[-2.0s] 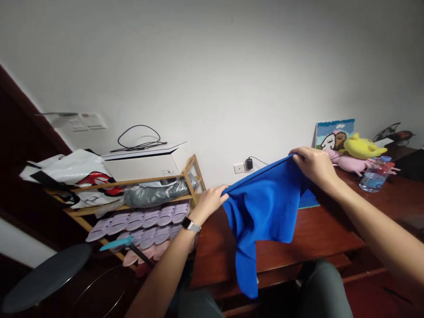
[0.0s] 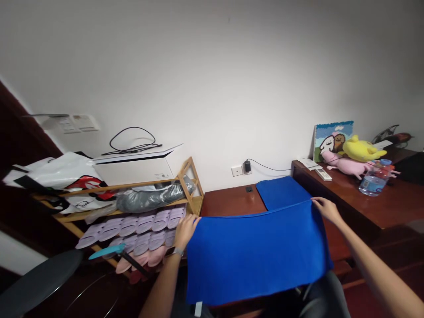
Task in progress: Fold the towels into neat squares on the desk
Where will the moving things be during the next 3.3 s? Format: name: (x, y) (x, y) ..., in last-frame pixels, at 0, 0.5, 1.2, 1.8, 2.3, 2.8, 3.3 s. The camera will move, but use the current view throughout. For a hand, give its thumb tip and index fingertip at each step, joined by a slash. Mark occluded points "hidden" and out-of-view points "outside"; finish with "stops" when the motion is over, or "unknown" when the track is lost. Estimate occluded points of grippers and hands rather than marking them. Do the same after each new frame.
left hand: (199, 217)/(200, 218) (212, 251)/(211, 240) (206, 243)/(205, 234) (214, 234)/(212, 224) (211, 233)/(208, 224) stops
right hand: (314, 199)/(310, 199) (296, 239)/(293, 229) (270, 227)/(268, 219) (265, 224)/(265, 215) (297, 217)/(297, 209) (284, 215)/(284, 208) (255, 228)/(255, 219)

